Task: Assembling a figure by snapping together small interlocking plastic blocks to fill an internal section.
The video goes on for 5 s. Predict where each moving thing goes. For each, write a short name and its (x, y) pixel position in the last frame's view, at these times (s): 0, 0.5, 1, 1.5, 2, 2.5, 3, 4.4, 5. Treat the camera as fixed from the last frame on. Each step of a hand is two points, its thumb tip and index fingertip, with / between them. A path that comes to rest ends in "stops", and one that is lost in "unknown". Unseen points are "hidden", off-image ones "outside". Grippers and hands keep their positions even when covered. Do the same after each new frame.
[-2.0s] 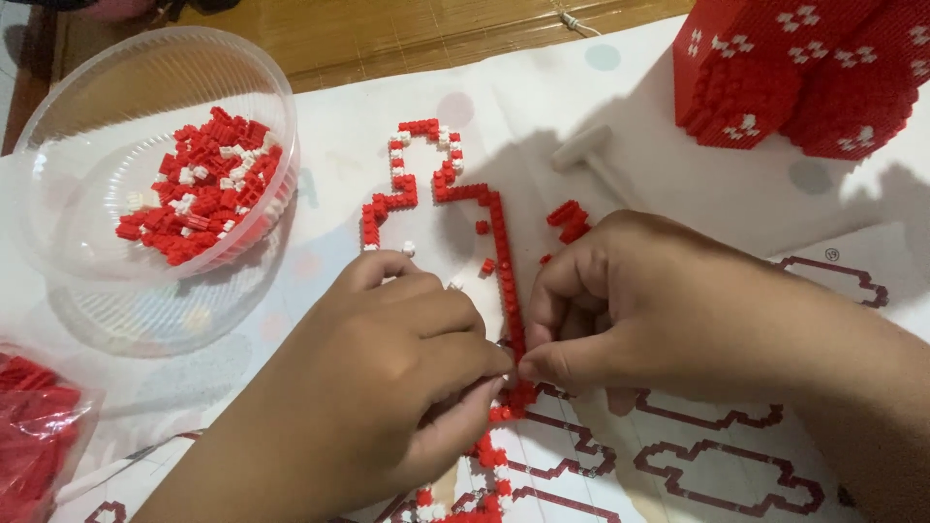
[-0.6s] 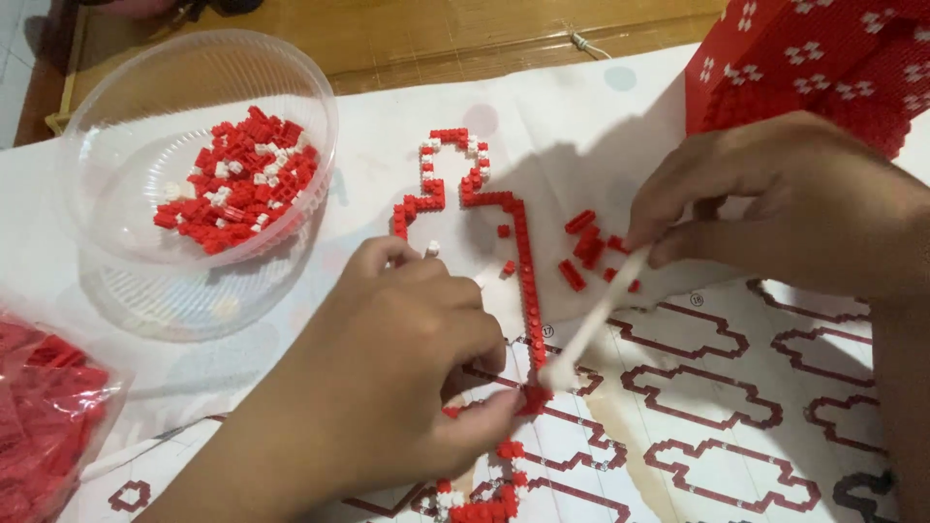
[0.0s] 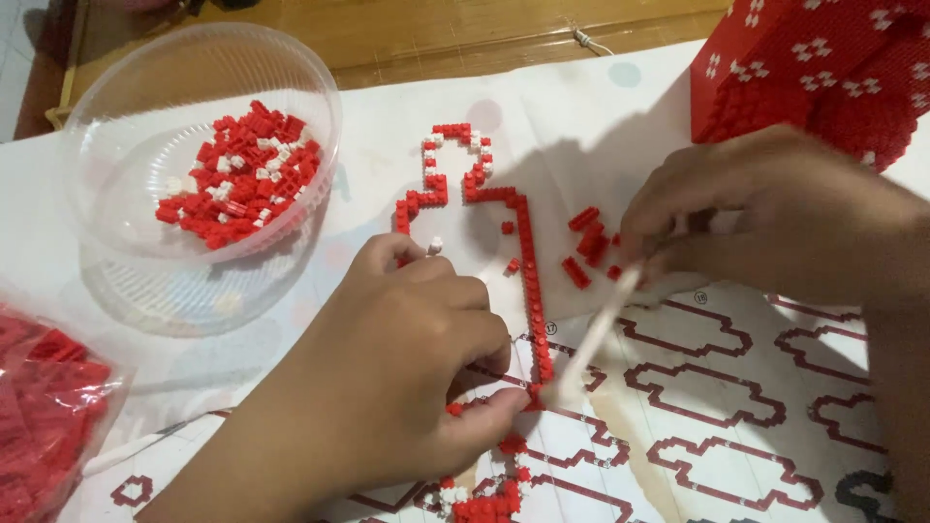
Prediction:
small white mallet: (591, 340) (583, 328) (572, 201) (601, 161) (605, 170) stops
tiny red block: (511, 267) (511, 267) (511, 267) (511, 267) (511, 267) (505, 270) (498, 272) hidden (601, 339)
left hand: (521, 400)/(473, 386) (516, 399)/(473, 392) (506, 334)/(484, 353) (479, 281)/(466, 294) (452, 258)/(466, 234) (489, 296)/(512, 268) (490, 278)/(486, 267) (523, 376)/(507, 382) (540, 410)/(503, 402)
right hand: (645, 274)/(626, 258) (645, 258)/(617, 248) (664, 202)/(656, 217) (704, 195)/(691, 211) (632, 213)/(649, 216) (576, 256)/(568, 244) (566, 285)/(553, 267) (619, 399)/(607, 408) (617, 353)/(596, 350)

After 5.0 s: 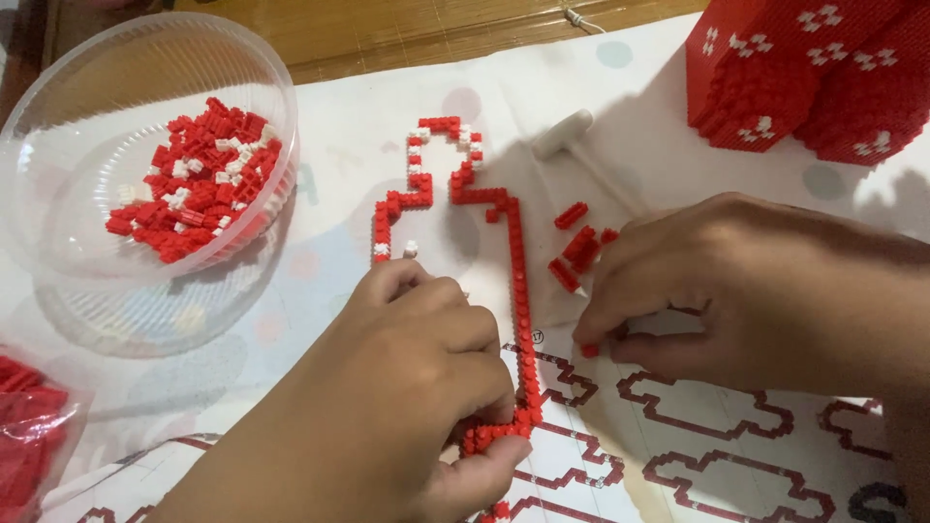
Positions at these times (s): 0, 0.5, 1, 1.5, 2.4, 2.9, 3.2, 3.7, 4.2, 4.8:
red and white block outline: (452, 328) (454, 341) stops
tiny red block: (590, 349) (568, 371) (532, 400) (532, 405) hidden hidden hidden hidden hidden hidden
left hand: (522, 432)/(481, 423) (510, 463)/(469, 452) (514, 460)/(496, 449) (519, 468)/(494, 440) (521, 475)/(493, 438) (523, 475)/(495, 438) (523, 476)/(490, 432) (497, 475)/(465, 442) (519, 474)/(487, 435) (531, 446)/(506, 425)
right hand: (607, 365)/(584, 362) (592, 381)/(576, 373) (549, 391)/(536, 398) (544, 386)/(530, 401) (552, 380)/(529, 405) (551, 378)/(528, 407) (558, 369)/(527, 408) (568, 402)/(540, 411) (569, 384)/(529, 418) (558, 398)/(579, 408)

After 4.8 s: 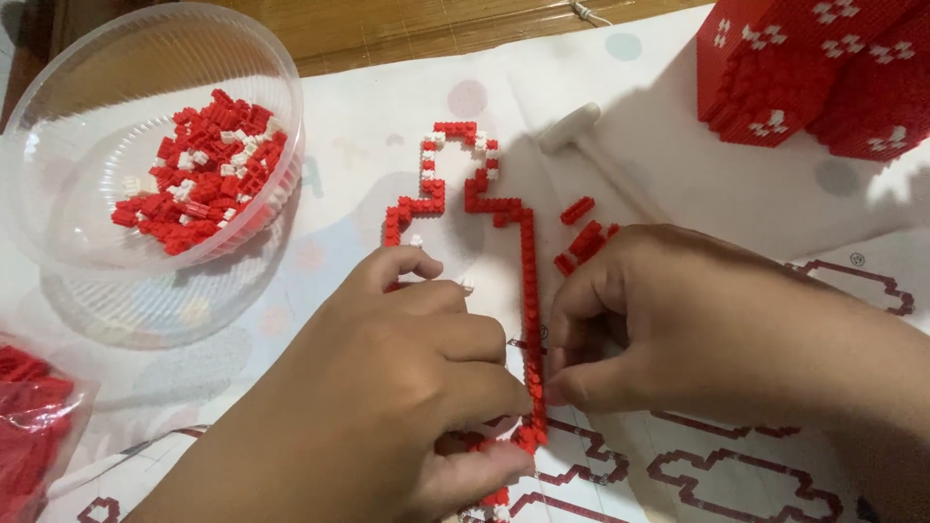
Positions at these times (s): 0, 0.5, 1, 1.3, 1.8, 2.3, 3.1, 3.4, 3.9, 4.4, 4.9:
tiny white block: (466, 289) (466, 289) (466, 289) (466, 289) hidden hidden (532, 349) (538, 347) (562, 369) (541, 369) (529, 364)
left hand: (533, 441)/(508, 420) (531, 436)/(503, 415) (536, 441)/(518, 410) (532, 444)/(522, 411) (471, 287)/(487, 267) (474, 275)/(467, 274) (530, 352)/(526, 343) (517, 338)/(512, 322) (491, 352)/(473, 358) (531, 399)/(474, 375) (513, 368)/(479, 374)
right hand: (560, 394)/(582, 404) (555, 386)/(578, 403) (558, 386)/(577, 400) (558, 384)/(577, 398) (568, 304)/(579, 324) (577, 273)/(556, 269) (538, 349)/(540, 333) (545, 362)/(552, 355) (576, 360)/(575, 360) (561, 369)/(547, 363) (539, 365)/(540, 360)

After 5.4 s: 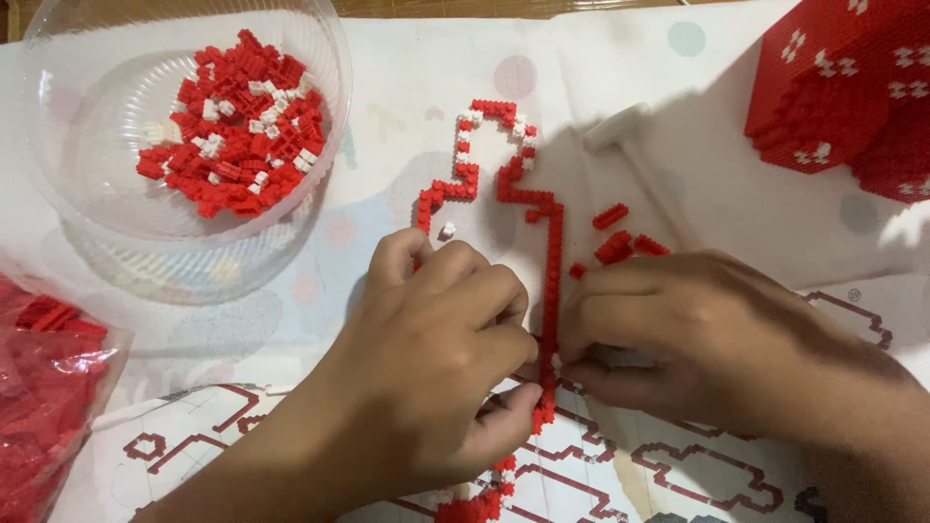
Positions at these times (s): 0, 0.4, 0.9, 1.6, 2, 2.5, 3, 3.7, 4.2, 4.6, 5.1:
tiny white block: (557, 363) hidden hidden hidden (584, 363) (577, 364) hidden hidden hidden hidden hidden
left hand: (532, 380)/(503, 370) (566, 427)/(503, 362) (562, 423)/(509, 380) (552, 428)/(503, 376) (548, 430)/(502, 380) (550, 432)/(507, 381) stops
right hand: (576, 371)/(575, 365) (587, 377)/(568, 356) (590, 379)/(580, 362) (600, 397)/(609, 378) (594, 367)/(584, 364) (587, 361)/(585, 362) (565, 379)/(544, 372) (578, 369)/(545, 375) (579, 376)/(542, 372) (576, 370)/(543, 376) (588, 367)/(544, 375)

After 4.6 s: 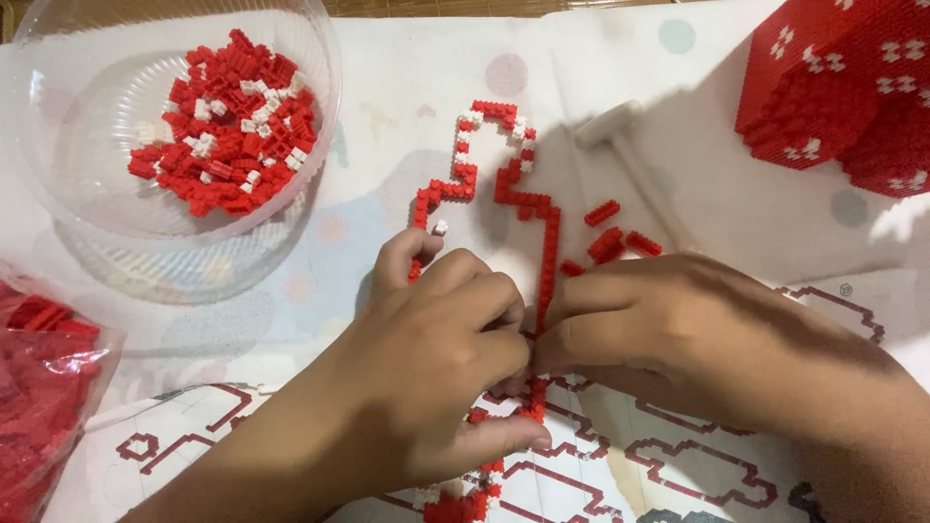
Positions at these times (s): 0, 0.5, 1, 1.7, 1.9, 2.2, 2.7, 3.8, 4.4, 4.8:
left hand: (542, 435)/(492, 379) (544, 434)/(491, 377) (510, 381)/(501, 352) (497, 377)/(509, 330) (510, 376)/(505, 339) (507, 375)/(509, 335) (510, 388)/(508, 346) (522, 335)/(477, 397) (536, 336)/(476, 398) (535, 334)/(475, 397)
right hand: (568, 366)/(535, 372) (580, 363)/(536, 371) (588, 357)/(522, 364) (582, 376)/(535, 366) (572, 379)/(508, 369) (550, 387)/(522, 375) (549, 387)/(523, 378) (579, 383)/(572, 404) (558, 376)/(584, 406) (585, 379)/(588, 406)

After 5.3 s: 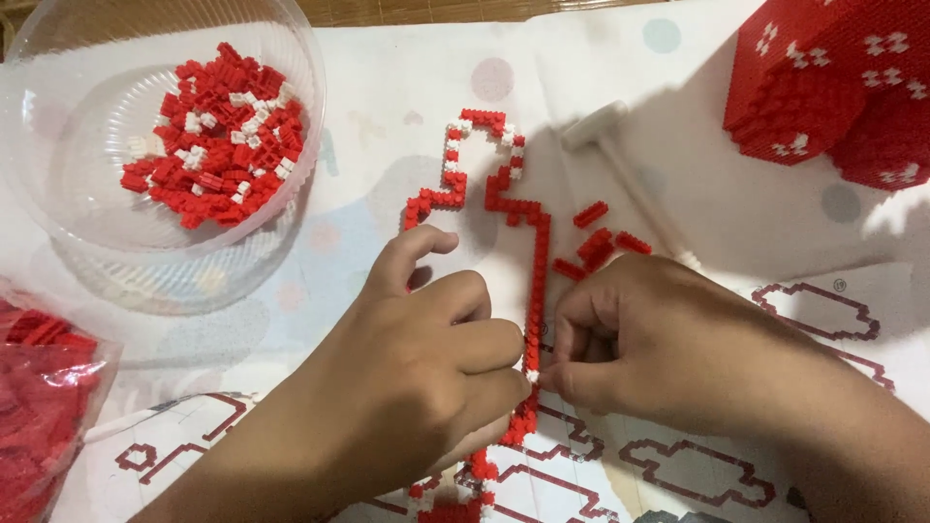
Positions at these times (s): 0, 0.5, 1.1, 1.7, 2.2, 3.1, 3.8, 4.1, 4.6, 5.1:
red and white block outline: (465, 320) (465, 321) (465, 322) (468, 329) (464, 325) (434, 329) stops
tiny white block: (532, 376) hidden hidden hidden (513, 374) stops
tiny red block: (513, 219) (513, 219) (513, 219) (513, 219) (513, 219) (513, 219) (515, 231) (515, 240) (545, 280) (548, 332)
left hand: (505, 337)/(473, 398) (523, 384)/(528, 375) (519, 424)/(506, 380) (517, 442)/(501, 380) (503, 463)/(457, 408) (477, 441)/(435, 436) (506, 396)/(527, 322) (510, 409)/(523, 297) (360, 273)/(450, 270) (222, 209)/(384, 238)
right hand: (571, 382)/(576, 407) (634, 236)/(670, 311) (620, 234)/(617, 268) (617, 236)/(600, 259) (616, 235)/(598, 248) (604, 241)/(587, 264) (519, 231)/(520, 218) (514, 253)/(521, 212) (548, 295)/(543, 271) (555, 337)/(549, 315)

